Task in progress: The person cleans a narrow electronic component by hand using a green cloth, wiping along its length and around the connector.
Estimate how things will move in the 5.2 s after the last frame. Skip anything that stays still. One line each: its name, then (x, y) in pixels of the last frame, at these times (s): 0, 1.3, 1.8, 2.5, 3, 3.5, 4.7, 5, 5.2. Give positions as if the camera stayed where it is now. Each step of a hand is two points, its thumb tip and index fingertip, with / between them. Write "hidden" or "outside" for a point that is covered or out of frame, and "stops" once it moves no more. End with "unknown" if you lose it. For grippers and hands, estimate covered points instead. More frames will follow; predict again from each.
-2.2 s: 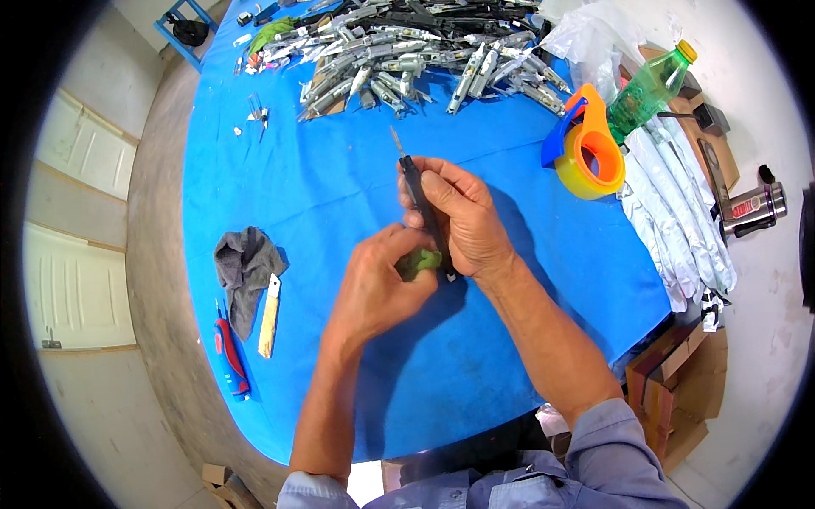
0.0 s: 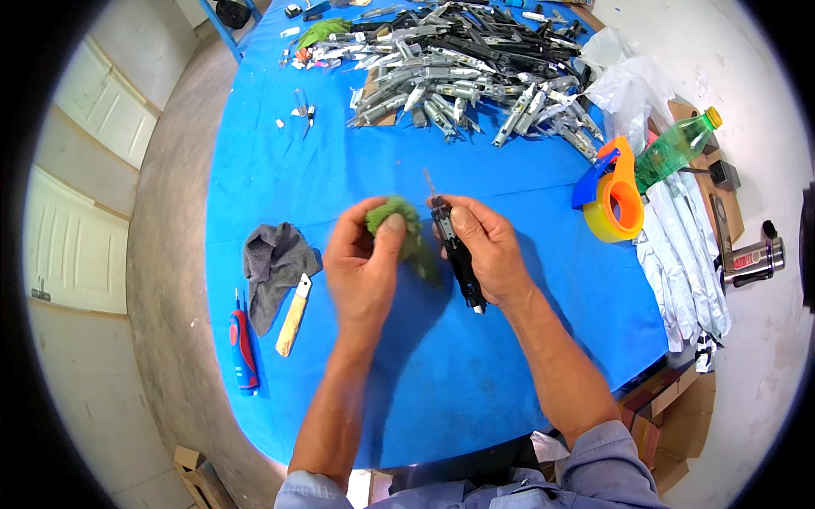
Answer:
narrow black electronic component: (458, 255) (469, 259) (465, 262) (477, 249) (460, 264) (476, 253) (482, 247) (472, 244) (472, 267)
green cloth: (401, 229) (440, 243) (427, 242) (462, 256) (418, 240) (457, 258) (470, 292) (459, 278) (462, 299)
left hand: (396, 218)/(389, 202) (439, 246)/(434, 233) (424, 237)/(418, 224) (463, 260)/(459, 248) (420, 231)/(415, 223) (460, 259)/(456, 249) (479, 293)/(474, 286) (468, 276)/(463, 273) (471, 300)/(465, 292)
right hand: (453, 210)/(430, 206) (454, 217)/(436, 205) (452, 218)/(430, 209) (472, 202)/(448, 196) (450, 215)/(427, 214) (473, 196)/(447, 194) (488, 188)/(468, 186) (484, 187)/(463, 187) (491, 209)/(470, 208)

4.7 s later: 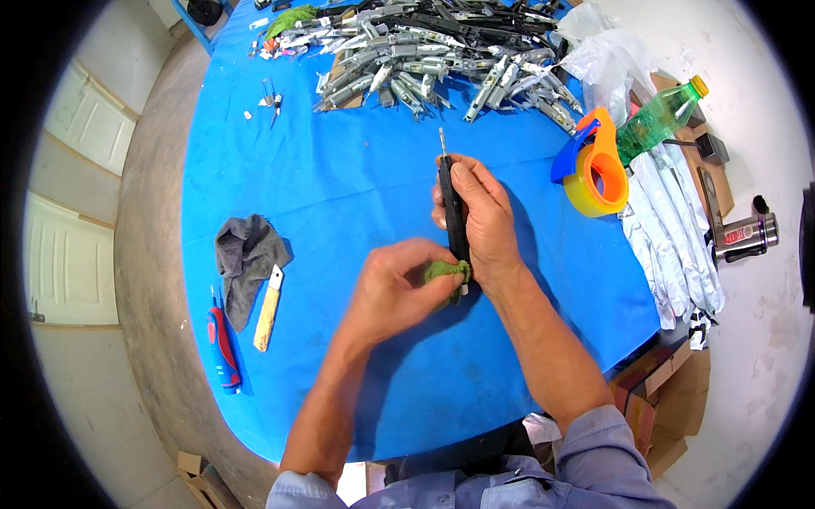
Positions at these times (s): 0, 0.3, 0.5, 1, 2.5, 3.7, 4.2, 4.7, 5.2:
narrow black electronic component: (456, 225) (445, 222) (447, 247) (485, 390) (462, 468) (466, 460) (463, 475) (475, 479) (477, 473)
green cloth: (446, 274) (433, 260) (436, 281) (429, 446) (447, 443) (453, 447) (411, 441) (436, 446) (448, 460)
left hand: (456, 274)/(450, 267) (442, 256)/(437, 254) (447, 282)/(440, 273) (432, 456)/(426, 448) (448, 441)/(440, 433) (451, 460)/(455, 455) (390, 444)/(385, 434) (428, 451)/(425, 444) (441, 466)/(439, 458)
right hand: (458, 163)/(438, 162) (455, 162)/(433, 163) (463, 185)/(441, 185) (525, 345)/(503, 336) (470, 442)/(450, 430) (453, 460)/(458, 444) (456, 460)/(450, 439) (462, 474)/(444, 457) (480, 454)/(459, 441)

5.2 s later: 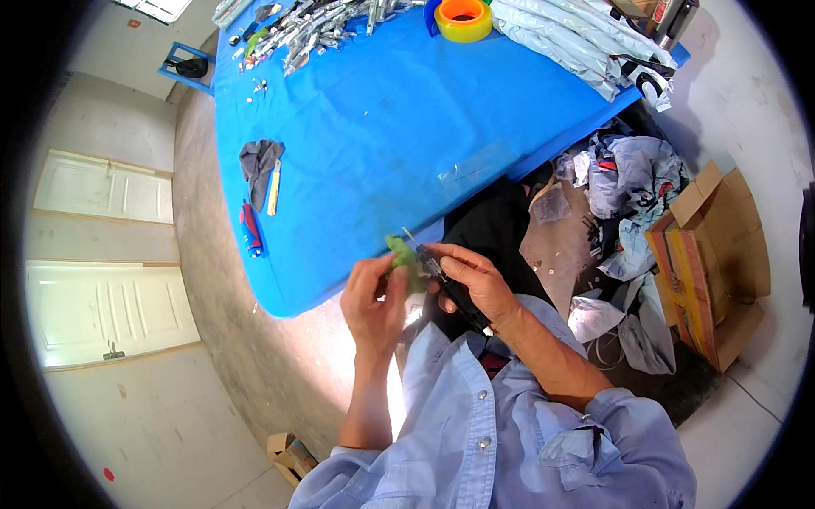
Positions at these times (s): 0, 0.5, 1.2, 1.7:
green cloth: (404, 260) (396, 250) (408, 255) (427, 261)
left hand: (397, 266)/(394, 258) (384, 251)/(383, 245) (396, 251)/(393, 247) (431, 271)/(430, 264)

